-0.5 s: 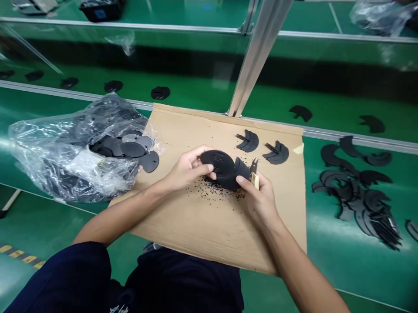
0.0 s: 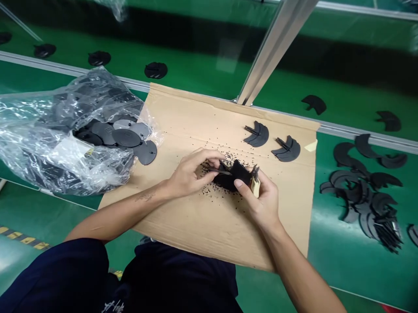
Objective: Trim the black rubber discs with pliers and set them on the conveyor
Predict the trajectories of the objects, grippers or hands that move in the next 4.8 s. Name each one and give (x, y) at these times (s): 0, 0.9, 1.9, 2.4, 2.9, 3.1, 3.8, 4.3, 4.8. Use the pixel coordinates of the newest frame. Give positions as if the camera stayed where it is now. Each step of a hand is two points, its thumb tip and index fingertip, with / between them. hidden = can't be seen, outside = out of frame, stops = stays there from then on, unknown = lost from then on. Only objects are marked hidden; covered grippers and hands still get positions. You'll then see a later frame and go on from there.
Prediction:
cream-handled pliers: (255, 181) (261, 176) (257, 185) (252, 200) (255, 196) (260, 187) (239, 188) (239, 190) (239, 191)
black oval disc: (217, 169) (219, 164) (220, 174) (217, 184) (214, 183) (211, 178) (216, 185) (215, 187) (216, 190)
black crescent-shaped part: (237, 176) (240, 172) (234, 177) (232, 190) (232, 187) (225, 180) (224, 187) (223, 189) (222, 192)
left hand: (216, 169)/(224, 164) (218, 165)/(216, 160) (222, 176)/(229, 169) (226, 189)/(238, 179) (228, 189)/(234, 178) (226, 186)/(232, 173) (226, 190)/(231, 181) (225, 194)/(231, 184) (226, 196)/(232, 188)
right hand: (234, 177)/(237, 173) (239, 173)/(239, 164) (233, 181)/(238, 172) (232, 193)/(234, 188) (231, 189)/(234, 186) (239, 182)/(238, 176) (236, 182)/(233, 176) (239, 184)/(232, 182) (239, 182)/(234, 176)

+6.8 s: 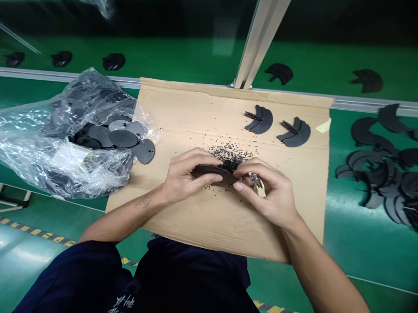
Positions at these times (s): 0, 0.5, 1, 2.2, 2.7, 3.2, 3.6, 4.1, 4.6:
cream-handled pliers: (257, 184) (262, 175) (261, 174) (256, 92) (248, 118) (235, 165) (238, 163) (266, 190) (274, 213)
black oval disc: (216, 175) (229, 186) (233, 188) (237, 115) (228, 116) stops
black crescent-shaped part: (206, 170) (212, 170) (217, 171) (185, 144) (192, 148) (210, 183) (208, 178) (231, 212) (227, 207)
left hand: (225, 178)/(223, 165) (221, 177)/(232, 171) (219, 168)/(232, 168) (196, 146)/(196, 144) (194, 132)/(198, 137) (224, 173)/(221, 166) (221, 159)/(213, 165) (247, 201)/(236, 195) (226, 200)/(227, 190)
right hand: (233, 181)/(235, 176) (240, 174)/(242, 182) (241, 176)/(241, 178) (237, 94)/(244, 104) (230, 113)/(236, 123) (240, 163)/(237, 168) (244, 177)/(259, 140) (333, 174)/(278, 144) (245, 203)/(264, 209)

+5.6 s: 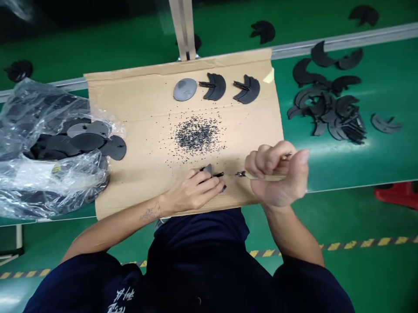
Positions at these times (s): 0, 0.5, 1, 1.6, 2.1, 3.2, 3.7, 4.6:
cream-handled pliers: (253, 174) (239, 173) (234, 177) (233, 183) (235, 179) (219, 183) (216, 183) hidden
black crescent-shaped part: (210, 174) (215, 177) (216, 178) (216, 178) (206, 183) (207, 180) (207, 180) (207, 175)
left hand: (216, 184)/(222, 183) (214, 183)/(217, 186) (213, 187)/(217, 187) (212, 189)/(218, 191) (187, 188)/(197, 186) (211, 198)/(209, 184) (211, 197)/(208, 185) (207, 191)/(204, 188)
right hand: (309, 142)/(273, 168) (277, 148)/(252, 169) (255, 165)/(239, 181) (240, 168)/(234, 182) (257, 157)/(245, 175) (235, 172)/(229, 186) (232, 174)/(225, 187) (223, 178)/(221, 185)

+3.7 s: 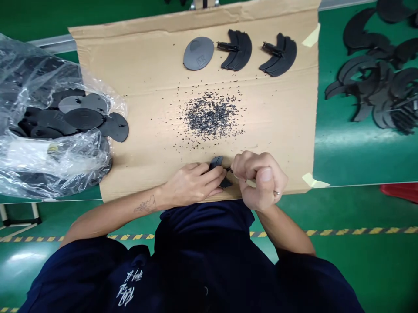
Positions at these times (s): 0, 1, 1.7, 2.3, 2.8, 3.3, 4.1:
cream-handled pliers: (238, 177) hidden (239, 165) (247, 168) (222, 50) hidden hidden
black crescent-shaped part: (220, 170) (221, 165) (177, 164) (167, 167) (194, 160) (194, 156) (195, 110)
small black plastic pin: hidden hidden (227, 170) (231, 169) (117, 23) hidden hidden
left hand: (223, 188)/(221, 175) (221, 182)/(217, 178) (169, 163)/(178, 157) (170, 152)/(169, 166) (203, 148)/(208, 157) (202, 138)/(203, 147) (182, 42)/(187, 82)
right hand: (262, 167)/(248, 181) (246, 171)/(239, 177) (272, 150)/(260, 167) (240, 169)/(232, 158) unknown

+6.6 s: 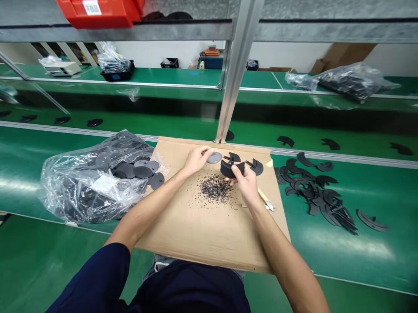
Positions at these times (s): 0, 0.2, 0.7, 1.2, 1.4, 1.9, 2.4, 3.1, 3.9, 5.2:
black oval disc: (214, 157) (214, 157) (208, 183) (209, 187) (209, 190) (206, 197) (206, 197) (207, 198) (203, 216) (203, 198)
black crescent-shaped part: (231, 170) (231, 171) (216, 186) (219, 186) (217, 187) (212, 194) (212, 195) (210, 194) (206, 213) (207, 201)
left hand: (218, 155)/(216, 156) (214, 155)/(214, 151) (209, 178)/(209, 175) (211, 182)/(212, 173) (213, 189)/(214, 178) (209, 193)/(213, 184) (209, 194)/(213, 184) (205, 188)/(212, 189) (208, 210)/(207, 209) (212, 197)/(211, 192)
right hand: (229, 164)/(227, 165) (230, 166)/(231, 166) (213, 183)/(211, 180) (214, 185)/(216, 186) (213, 189)/(214, 187) (210, 196)/(210, 193) (210, 197)/(209, 194) (208, 196)/(208, 194) (211, 209)/(209, 205) (265, 197)/(258, 197)

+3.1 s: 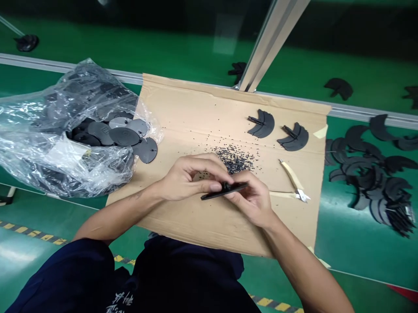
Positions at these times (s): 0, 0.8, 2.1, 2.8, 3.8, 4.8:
cream-handled pliers: (294, 187) (294, 187) (299, 188) (309, 186) (225, 170) (242, 172)
black oval disc: (221, 190) (215, 222) (216, 187) (214, 181) (202, 161) (206, 165)
black crescent-shaped part: (229, 190) (219, 223) (221, 192) (221, 185) (208, 166) (216, 168)
left hand: (222, 187)/(233, 184) (224, 220)/(221, 215) (231, 191)/(228, 176) (225, 185)/(227, 173) (210, 157)/(212, 149) (215, 170)/(220, 161)
right hand: (225, 192)/(224, 185) (230, 223)/(224, 206) (308, 185)/(293, 181) (323, 177)/(303, 167) (228, 158)/(223, 137) (234, 178)/(231, 155)

